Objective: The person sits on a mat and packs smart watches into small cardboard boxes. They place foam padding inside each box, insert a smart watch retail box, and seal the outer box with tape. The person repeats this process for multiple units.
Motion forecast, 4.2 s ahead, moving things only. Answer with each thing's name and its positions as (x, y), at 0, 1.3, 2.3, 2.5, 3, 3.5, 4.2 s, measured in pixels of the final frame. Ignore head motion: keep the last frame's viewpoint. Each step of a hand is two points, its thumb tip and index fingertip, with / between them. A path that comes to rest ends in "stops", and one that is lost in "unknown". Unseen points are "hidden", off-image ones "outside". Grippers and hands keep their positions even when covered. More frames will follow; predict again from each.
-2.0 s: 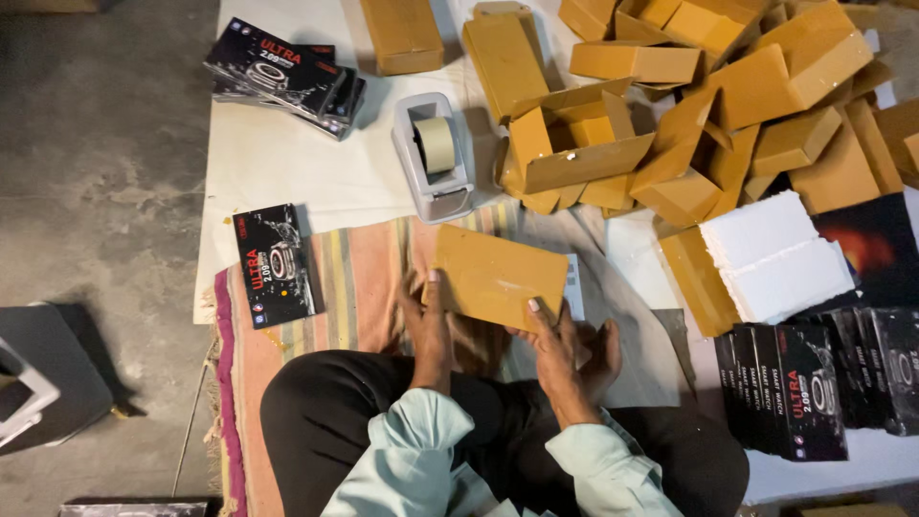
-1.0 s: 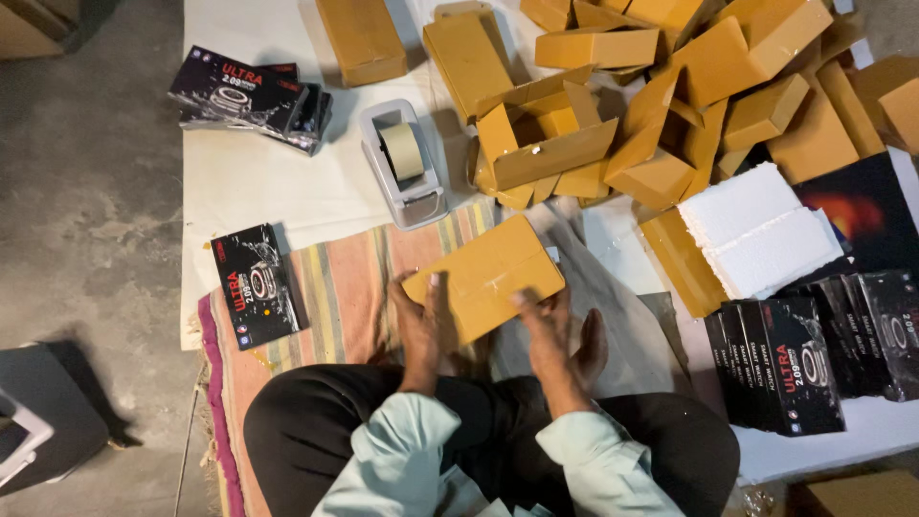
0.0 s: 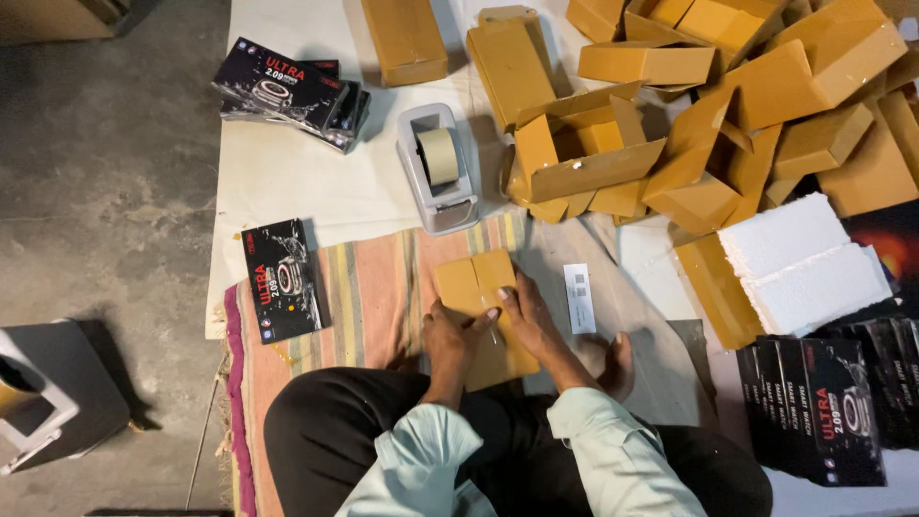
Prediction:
strip of clear tape: hidden (453, 212) (456, 244) (456, 245) (465, 245) (465, 259) (451, 250)
left hand: (496, 315)/(441, 300) (430, 237)/(443, 227) (414, 233)/(441, 227) (442, 225)/(449, 232) (456, 227)/(459, 236) (457, 238)/(456, 236) (449, 268)/(437, 259)
right hand: (505, 292)/(515, 265) (452, 192)/(458, 201) (463, 248)/(478, 240) (466, 250)/(480, 242) (464, 256)/(479, 247) (480, 260)/(484, 241) (489, 251)/(459, 226)

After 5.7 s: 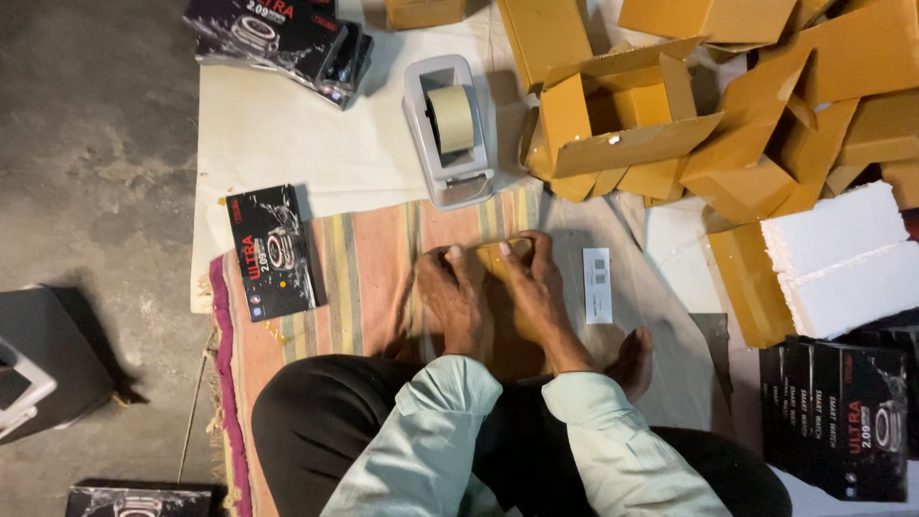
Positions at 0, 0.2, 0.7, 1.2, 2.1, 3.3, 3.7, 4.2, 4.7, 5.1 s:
closed brown cardboard box: (501, 307) (498, 310) (498, 310) (508, 310) (510, 314) (525, 298) (511, 288) (517, 294) (516, 291) (522, 289)
left hand: (459, 248)/(445, 251) (483, 252)/(446, 252) (461, 272)/(440, 260) (509, 294)/(500, 256) (521, 323)/(480, 284) (490, 260)/(469, 232) (480, 255)/(450, 239) (468, 252)/(455, 249) stops
right hand: (504, 254)/(521, 242) (490, 254)/(529, 239) (494, 271)/(537, 253) (571, 260)/(554, 254) (572, 269)/(550, 263) (582, 281)/(590, 264) (533, 266)/(570, 232) (549, 250)/(578, 216) (482, 263)/(506, 222) (559, 266)/(588, 233)

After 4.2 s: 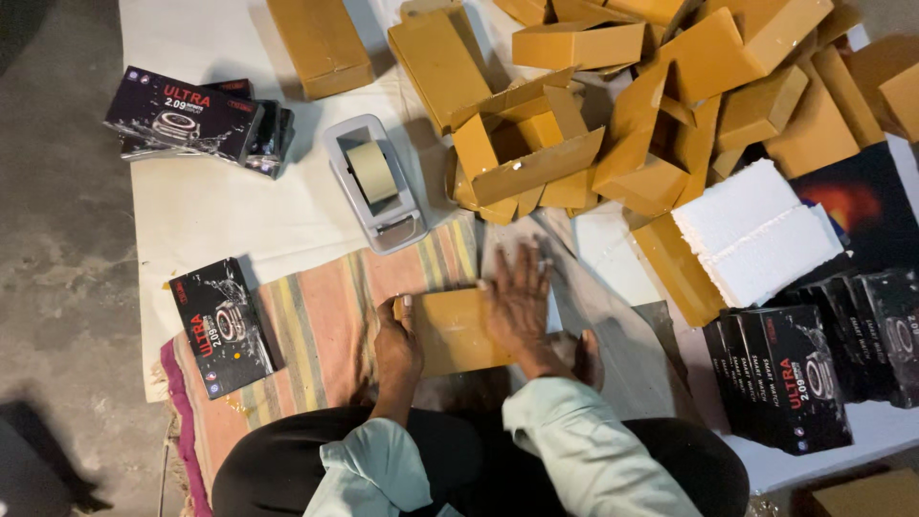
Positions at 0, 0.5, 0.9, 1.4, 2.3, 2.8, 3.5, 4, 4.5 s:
closed brown cardboard box: (465, 329) (463, 324) (473, 317) (493, 325) (449, 305) (445, 298) (467, 283) (494, 290) (405, 100)
left hand: (406, 299)/(396, 298) (402, 298)/(394, 296) (406, 293)/(398, 293) (420, 284)/(431, 296) (463, 281)/(448, 247) (434, 286)/(399, 261) (438, 320)/(400, 288) (386, 282)/(432, 277) (503, 360)/(488, 345)
right hand: (482, 283)/(501, 246) (418, 307)/(433, 265) (494, 295)/(514, 260) (539, 318)/(540, 303) (468, 297)/(479, 260) (457, 304)/(481, 256) (513, 313)/(526, 293) (573, 352)/(561, 317) (406, 116)/(423, 104)

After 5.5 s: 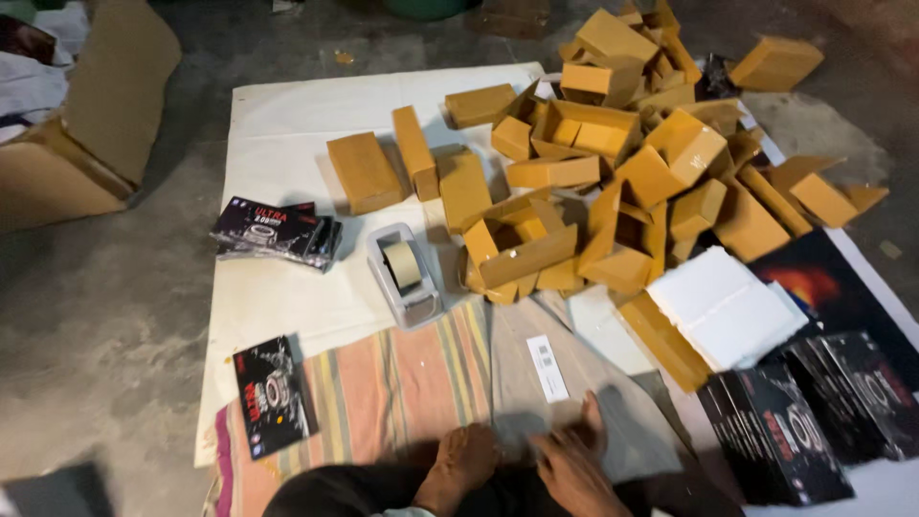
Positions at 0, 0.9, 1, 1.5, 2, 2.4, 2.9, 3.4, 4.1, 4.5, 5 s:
open brown cardboard box: (520, 238) (520, 238) (520, 238) (520, 238) (537, 247) (499, 319) (460, 363) (460, 369) (448, 388) (440, 387) (440, 380)
left hand: (505, 457)/(491, 448) (520, 474)/(518, 466) (516, 476)/(512, 471) (503, 408)/(492, 398) (502, 383)/(482, 369) (470, 341)/(432, 328) (431, 357)/(414, 343) (388, 361)/(381, 354) (467, 451)/(455, 406) (450, 411)/(447, 337) (465, 405)/(458, 351)
right hand: (546, 463)/(537, 442) (544, 472)/(542, 464) (541, 473)/(540, 465) (537, 430)/(536, 418) (561, 264)/(549, 243) (486, 373)/(481, 348) (480, 371)/(499, 339) (492, 388)/(497, 358) (490, 391)/(478, 349) (491, 398)/(475, 356) (489, 408)/(484, 368)

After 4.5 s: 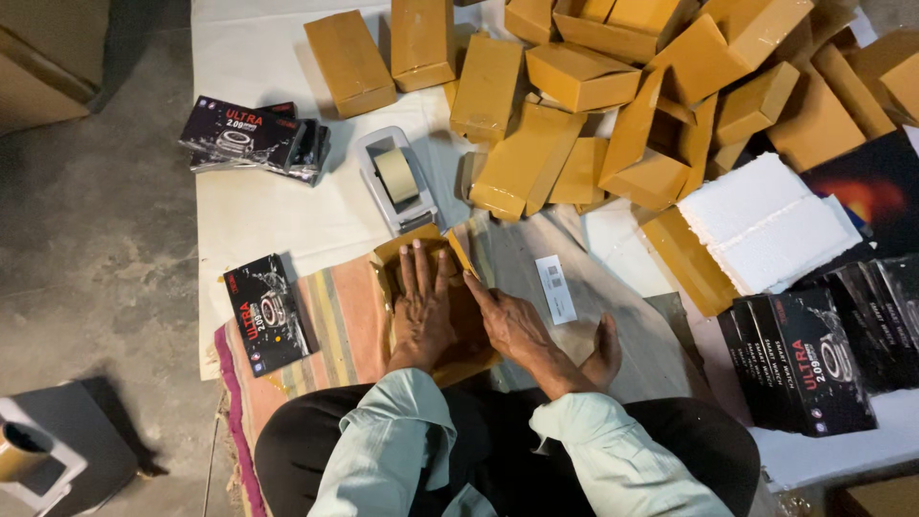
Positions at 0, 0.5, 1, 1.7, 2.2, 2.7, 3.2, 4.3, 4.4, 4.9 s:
white foam sheet: (790, 244) (790, 244) (790, 244) (801, 223) (638, 258) (435, 324) (423, 301) (422, 292) (424, 289) (426, 285)
left hand: (445, 329)/(437, 254) (461, 322)/(450, 267) (604, 291)/(586, 266) (622, 361)/(604, 314) (401, 292)/(367, 251) (386, 297)/(357, 255) (385, 304)/(349, 260) (436, 347)/(426, 312) (439, 353)/(432, 311) (444, 337)/(449, 315)
right hand: (488, 313)/(469, 272) (486, 325)/(479, 286) (681, 234)/(715, 222) (732, 249)/(842, 246) (668, 290)/(670, 276) (445, 321)/(456, 316) (441, 297)/(450, 276) (463, 344)/(463, 302) (474, 376)/(465, 331) (475, 365)/(474, 364)

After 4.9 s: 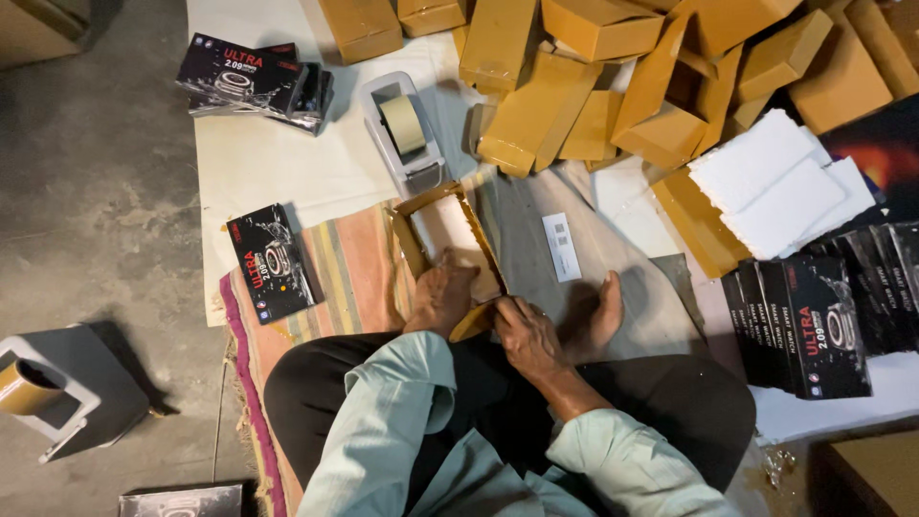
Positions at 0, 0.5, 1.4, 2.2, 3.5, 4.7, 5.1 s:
open brown cardboard box: (448, 257) (445, 258) (439, 264) (432, 276) (446, 265) (458, 257) (474, 249)
white foam sheet: (452, 246) (455, 245) (444, 253) (434, 266) (440, 254) (453, 249) (478, 245)
left hand: (469, 298)/(475, 277) (476, 299)/(464, 277) (466, 309)/(447, 296) (457, 318)/(446, 305) (471, 265)/(456, 240) (474, 262)/(469, 227) (490, 308)/(493, 282)
right hand: (503, 327)/(503, 325) (501, 325)/(495, 318) (500, 322)/(492, 308) (504, 318)/(493, 303) (516, 321)/(512, 315) (508, 328)/(501, 317) (689, 317)/(692, 311)

